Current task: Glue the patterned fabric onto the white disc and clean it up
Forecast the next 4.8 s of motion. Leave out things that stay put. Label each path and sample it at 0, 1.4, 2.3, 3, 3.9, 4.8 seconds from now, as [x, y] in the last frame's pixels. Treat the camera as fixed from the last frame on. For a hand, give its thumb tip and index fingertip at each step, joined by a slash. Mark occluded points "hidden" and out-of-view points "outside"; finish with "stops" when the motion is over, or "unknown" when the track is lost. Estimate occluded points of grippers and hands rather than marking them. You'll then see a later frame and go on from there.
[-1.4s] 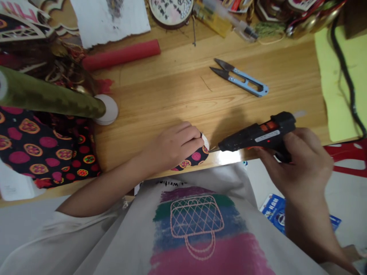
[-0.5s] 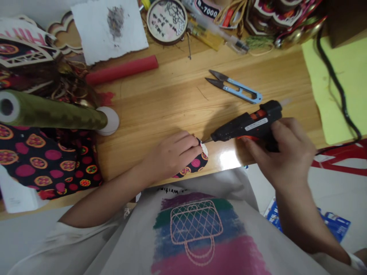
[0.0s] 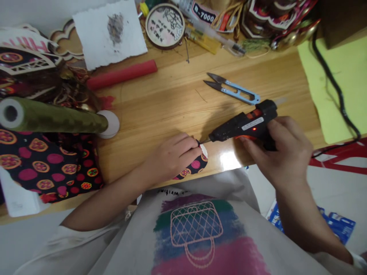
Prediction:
black hot glue gun: [248, 124] [251, 128] [247, 125] [263, 121] [273, 114] [281, 118]
patterned fabric-covered disc: [193, 161] [193, 162] [193, 161] [186, 163] [190, 152] [215, 205]
left hand: [198, 154]/[200, 154] [198, 154]/[201, 154] [198, 154]/[201, 154] [188, 146]/[186, 139] [198, 169]/[180, 138] [216, 200]/[201, 190]
right hand: [243, 138]/[253, 126] [249, 138]/[254, 130] [245, 139]/[253, 128] [256, 137]/[268, 125] [266, 129]/[289, 119] [232, 192]/[233, 192]

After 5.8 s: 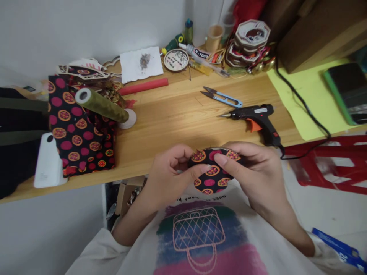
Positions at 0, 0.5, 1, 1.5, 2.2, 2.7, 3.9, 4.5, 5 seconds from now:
patterned fabric-covered disc: [213, 170] [214, 170] [215, 172] [215, 172] [213, 170] [213, 170] [209, 169] [203, 175] [203, 181]
left hand: [211, 166]/[198, 167] [212, 166]/[202, 169] [215, 168]/[204, 172] [213, 168]/[203, 173] [211, 165]/[201, 169] [211, 165]/[202, 168] [204, 164]/[193, 167] [198, 168]/[186, 170] [198, 173]/[184, 177]
right hand: [214, 158]/[215, 159] [213, 155]/[215, 156] [215, 155]/[216, 158] [215, 156]/[218, 154] [227, 145]/[218, 149] [216, 154]/[220, 146] [234, 139]/[235, 132] [227, 142]/[227, 133] [226, 148]/[223, 148]

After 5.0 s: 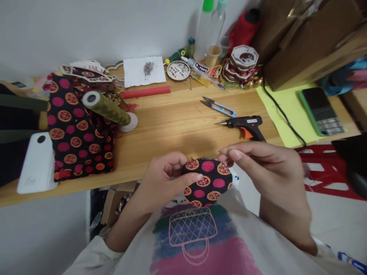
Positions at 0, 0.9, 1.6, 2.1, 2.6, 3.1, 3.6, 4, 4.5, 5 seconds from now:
patterned fabric-covered disc: [207, 182] [163, 150] [159, 148] [162, 149] [165, 152] [163, 152] [161, 141] [171, 136] [200, 147] [203, 149]
left hand: [202, 175]/[190, 179] [158, 141]/[152, 146] [153, 140]/[147, 146] [157, 140]/[148, 147] [161, 142]/[153, 148] [159, 142]/[149, 150] [151, 135]/[147, 140] [169, 131]/[164, 136] [193, 144]/[184, 148] [198, 149]/[190, 157]
right hand: [228, 153]/[227, 152] [145, 40]/[155, 45] [143, 61]/[145, 57] [140, 57]/[141, 54] [143, 57]/[144, 52] [143, 56]/[144, 51] [129, 15]/[135, 32] [174, 103]/[182, 110] [212, 125]/[218, 132] [209, 135]/[212, 134]

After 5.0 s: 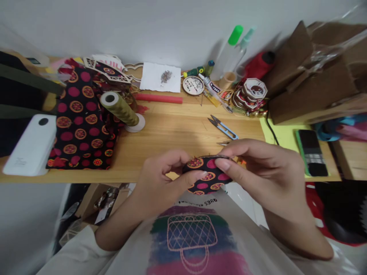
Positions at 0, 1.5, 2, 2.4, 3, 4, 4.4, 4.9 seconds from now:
patterned fabric-covered disc: [208, 174] [202, 179] [205, 179] [204, 179] [201, 179] [196, 189] [178, 190] [150, 179]
left hand: [203, 172]/[194, 178] [202, 172]/[194, 179] [203, 171]/[196, 176] [202, 171]/[196, 176] [197, 171]/[190, 177] [194, 180]/[184, 181] [177, 177]/[167, 177] [145, 163]/[142, 166]
right hand: [216, 163]/[220, 164] [208, 157]/[211, 162] [219, 147]/[211, 158] [212, 161]/[211, 150] [238, 134]/[237, 138] [215, 148]/[219, 153] [191, 149]/[195, 149] [149, 61]/[160, 74]

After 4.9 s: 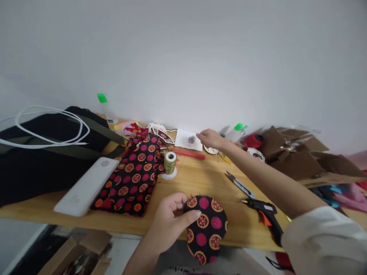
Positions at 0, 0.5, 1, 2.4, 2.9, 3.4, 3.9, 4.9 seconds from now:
patterned fabric-covered disc: [205, 228] [204, 223] [236, 228] [252, 239] [248, 232] [249, 240] [251, 244] [193, 220]
left hand: [202, 211]/[193, 214] [200, 206]/[192, 211] [230, 216]/[221, 220] [246, 232]/[240, 236] [244, 230]/[241, 237] [242, 232]/[233, 238] [244, 235]/[233, 238] [189, 204]/[181, 207]
right hand: [194, 136]/[198, 143] [194, 131]/[195, 133] [239, 217]/[236, 208] [251, 223]/[254, 214] [254, 214]/[254, 216] [280, 202]/[284, 208] [265, 206]/[267, 207] [193, 128]/[192, 127]

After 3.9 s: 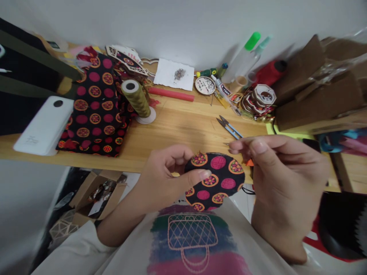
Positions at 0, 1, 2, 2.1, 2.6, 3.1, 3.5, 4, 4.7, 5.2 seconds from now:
patterned fabric-covered disc: [214, 180] [151, 158] [202, 209] [199, 213] [209, 226] [214, 244] [210, 204] [206, 185] [174, 139] [175, 100]
left hand: [208, 172]/[195, 175] [144, 141]/[139, 146] [200, 188]/[200, 187] [200, 193]/[199, 193] [203, 208]/[202, 209] [219, 223]/[215, 233] [195, 213]/[218, 208] [191, 210]/[216, 200] [181, 170]/[193, 156] [176, 125]/[187, 111]
right hand: [247, 142]/[249, 142] [171, 41]/[172, 42] [197, 190]/[206, 189] [199, 195]/[208, 192] unknown

